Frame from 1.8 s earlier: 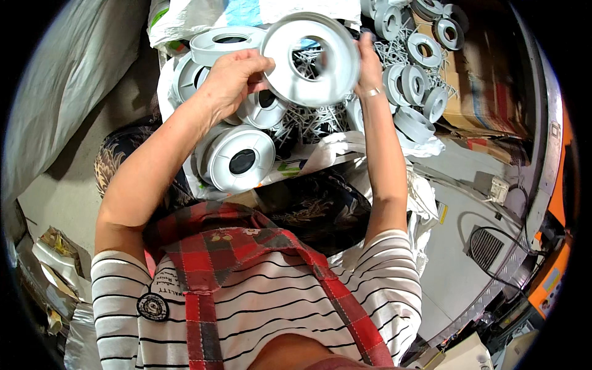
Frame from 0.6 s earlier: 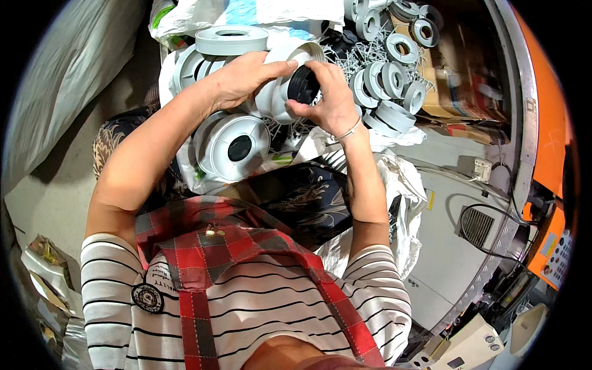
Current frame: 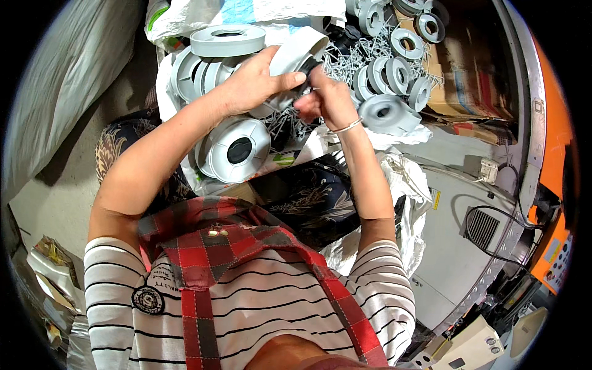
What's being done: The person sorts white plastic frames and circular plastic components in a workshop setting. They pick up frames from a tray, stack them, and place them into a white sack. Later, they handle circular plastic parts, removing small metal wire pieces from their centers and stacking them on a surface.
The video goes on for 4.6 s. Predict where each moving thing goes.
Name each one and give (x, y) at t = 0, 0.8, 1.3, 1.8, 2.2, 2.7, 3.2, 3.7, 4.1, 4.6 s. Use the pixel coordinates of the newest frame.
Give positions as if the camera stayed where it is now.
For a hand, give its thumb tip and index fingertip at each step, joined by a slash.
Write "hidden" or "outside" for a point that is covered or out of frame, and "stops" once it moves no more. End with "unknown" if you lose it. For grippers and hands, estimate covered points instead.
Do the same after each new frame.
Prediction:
grey plastic ring: (296, 63) (222, 21) stops
grey plastic ring: (387, 114) (359, 75) (281, 38) (277, 48) (273, 53) (266, 53) (265, 45) (280, 54) (292, 50) (281, 58)
bunch of grey plastic sprues: hidden hidden hidden (313, 69) (313, 69) (315, 73) (378, 81) (430, 238) hidden hidden
left hand: (308, 77)/(297, 56) (287, 56)/(285, 37) (265, 38)/(263, 29) (291, 68)/(277, 45) (283, 66)/(271, 52) (282, 58)/(271, 50) (283, 39)/(276, 42) (295, 50)/(285, 50) (290, 60)/(279, 48) (277, 64)/(267, 51)
right hand: (312, 70)/(302, 85) (350, 80)/(359, 79) (320, 108)/(333, 80) (306, 111)/(311, 82) (306, 108)/(309, 85) (318, 102)/(322, 84) (384, 84)/(392, 82) (421, 244)/(433, 234) (287, 118)/(291, 113) (277, 122)/(292, 90)

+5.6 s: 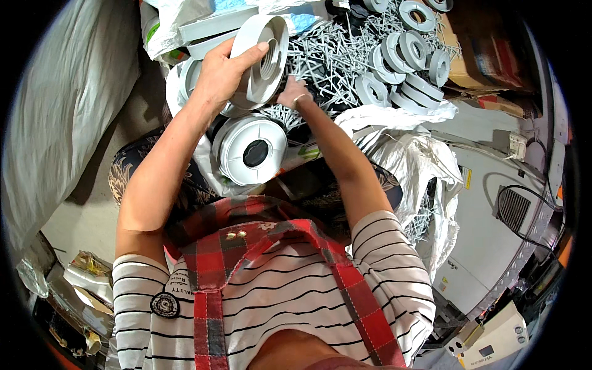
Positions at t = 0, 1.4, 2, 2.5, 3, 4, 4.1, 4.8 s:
grey plastic ring: (259, 60) (264, 64) (269, 59) (271, 55) (270, 55) (273, 61) (275, 63) (281, 21)
bunch of grey plastic sprues: (289, 104) (424, 226) hidden hidden hidden hidden hidden hidden
bunch of grey plastic sprues: hidden hidden (335, 45) (335, 45) (329, 45) (406, 43) (407, 44) (442, 62)
black threaded cap: hidden hidden hidden hidden hidden (400, 20) (397, 22) (461, 20)
left hand: (266, 48)/(262, 46) (274, 40)/(274, 37) (271, 44)/(269, 42) (268, 46)/(265, 45) (269, 47)/(268, 46) (276, 42)/(274, 42) (275, 43)/(274, 42) (313, 10)/outside
right hand: (278, 98)/(290, 81) (450, 244)/(458, 240) (353, 83)/(360, 49) (344, 73)/(343, 45) (344, 69)/(342, 46) (415, 44)/(420, 39) (413, 44)/(418, 38) (469, 73)/(463, 59)

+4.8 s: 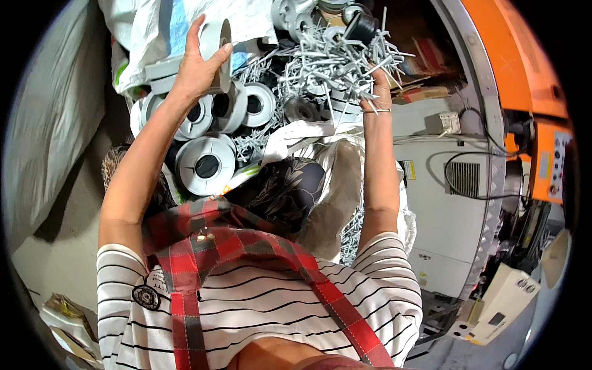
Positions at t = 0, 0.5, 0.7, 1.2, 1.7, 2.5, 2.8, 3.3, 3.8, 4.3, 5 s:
grey plastic ring: (216, 55) (347, 108) (386, 132) (326, 54) (214, 43) (206, 48) (195, 42) (196, 46) (213, 46) (221, 52) (208, 59)
bunch of grey plastic sprues: (340, 63) (441, 186) (388, 224) (360, 220) hidden hidden hidden hidden hidden hidden hidden
black threaded cap: (361, 28) (434, 156) (413, 171) (335, 72) (248, 55) (225, 118) (225, 118) (225, 118) (225, 118) (225, 118) (252, 81)
bunch of grey plastic sprues: hidden hidden hidden hidden hidden hidden hidden (280, 79) (380, 100) hidden hidden
left hand: (236, 45)/(217, 20) (443, 169)/(428, 152) (418, 190)/(414, 172) (341, 93)/(338, 75) (240, 66)/(243, 47) (221, 42)/(213, 39) (210, 31)/(200, 31) (210, 30)/(204, 36) (229, 36)/(219, 27) (239, 50)/(225, 46) (225, 46)/(222, 52)
right hand: (369, 65)/(364, 57) (446, 200)/(450, 190) (396, 241)/(409, 227) (349, 228)/(356, 216) (373, 245)/(377, 239) (252, 82)/(261, 67) (234, 82)/(248, 63) (273, 83)/(280, 83) (380, 105)/(383, 105) (366, 146)/(370, 141) (256, 78)/(257, 75)

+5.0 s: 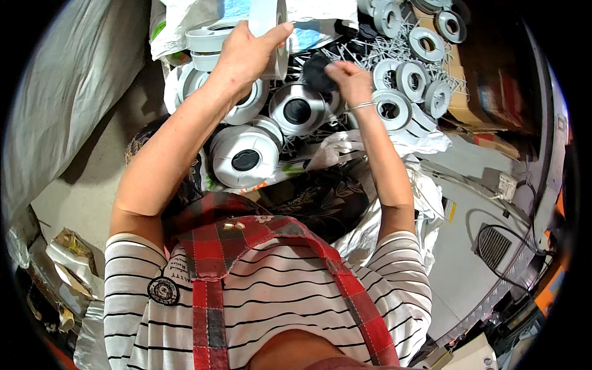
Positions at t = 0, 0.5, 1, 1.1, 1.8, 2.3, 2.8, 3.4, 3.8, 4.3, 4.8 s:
grey plastic ring: (268, 35) (328, 88) (324, 73) (325, 71) (284, 128) (283, 148) stops
black threaded cap: (320, 74) (347, 93) (343, 78) (340, 79) hidden hidden hidden hidden hidden hidden hidden
grey plastic ring: (322, 100) hidden hidden hidden (321, 95) (313, 98) (277, 49) (336, 102) (335, 101) (334, 99) (291, 108)
black threaded cap: hidden hidden hidden hidden hidden hidden (349, 77) (346, 104) (350, 102) (342, 104) hidden
left hand: (293, 31)/(288, 33) (330, 74)/(332, 78) (330, 79)/(337, 68) (330, 77)/(333, 61) (283, 155)/(282, 133) (302, 119)/(304, 94) (297, 48)/(282, 45) (336, 83)/(339, 94) (339, 86)/(343, 91) (341, 102)/(337, 97) (311, 133)/(299, 119)
right hand: (326, 70)/(327, 65) (334, 109)/(352, 68) (338, 81)/(343, 72) (343, 78)/(333, 89) (334, 98)/(335, 95) (362, 80)/(363, 82) (350, 78)/(361, 75) (338, 124)/(352, 81) (335, 119)/(356, 82) (339, 117)/(337, 117) (377, 118)/(379, 106)

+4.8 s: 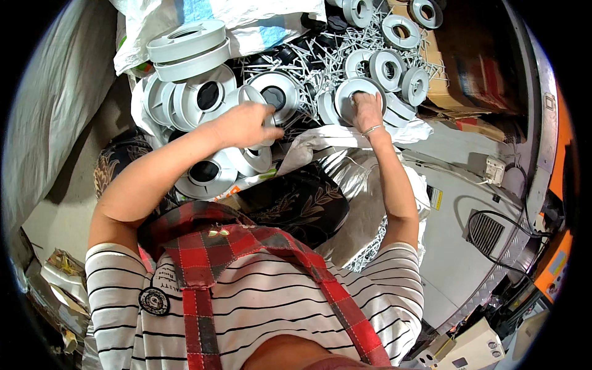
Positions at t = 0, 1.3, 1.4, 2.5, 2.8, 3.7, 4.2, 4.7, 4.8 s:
grey plastic ring: (253, 109) (254, 132) stops
grey plastic ring: (359, 100) (252, 67) (258, 61) (296, 68) (251, 85) (247, 79) stops
black threaded cap: hidden (323, 73) (333, 69) (277, 81) (257, 87) hidden hidden hidden hidden
grey plastic ring: (329, 107) (329, 107) (329, 107) (329, 107) (337, 104) (270, 70) (296, 84) (296, 105) (290, 118)
black threaded cap: hidden hidden hidden hidden hidden hidden (314, 86) (311, 111) (310, 120)
left hand: (278, 134)/(264, 120) (269, 60)/(262, 57) (269, 59)/(259, 56) (293, 108)/(292, 68) (277, 127)/(277, 104) (276, 57)/(278, 60) (293, 75)/(302, 80) (294, 82)/(297, 95) (293, 81)/(293, 95)
right hand: (350, 110)/(352, 98) (330, 78)/(335, 68) (342, 64)/(346, 63) (334, 79)/(347, 78) (323, 114)/(336, 104) (332, 103)/(331, 97) (312, 89)/(323, 74) (321, 136)/(306, 93) (321, 147)/(306, 100)

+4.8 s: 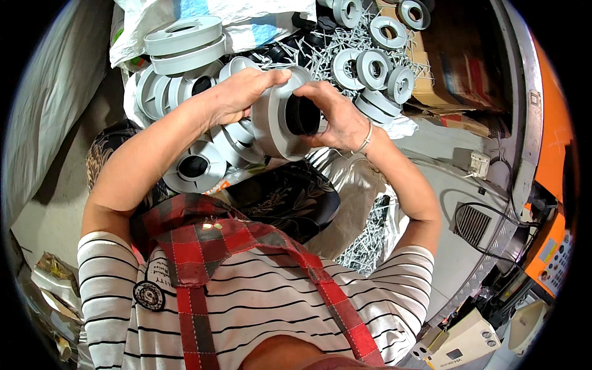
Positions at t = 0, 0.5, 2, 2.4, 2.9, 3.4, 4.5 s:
grey plastic ring: (282, 113) (288, 99) (249, 106) stops
black threaded cap: (302, 114) (307, 99) hidden hidden hidden hidden hidden
grey plastic ring: (348, 68) (348, 68) (262, 55) (273, 60) (291, 79) (292, 55) hidden
black threaded cap: hidden hidden hidden (324, 75) (309, 82) hidden hidden
grey plastic ring: (374, 68) (374, 68) (374, 68) (374, 68) (374, 68) (374, 68) (256, 62)
left hand: (287, 76)/(285, 90) (292, 79)/(300, 87) (262, 52)/(263, 49) (281, 53)/(280, 58) (292, 63)/(298, 69) (287, 85)/(285, 50) (259, 38)/(263, 47)
right hand: (312, 140)/(299, 95) (300, 115)/(307, 80) (333, 100)/(332, 94) (335, 71)/(332, 64) (307, 102)/(312, 57) (322, 67)/(338, 58) (316, 53)/(316, 42)

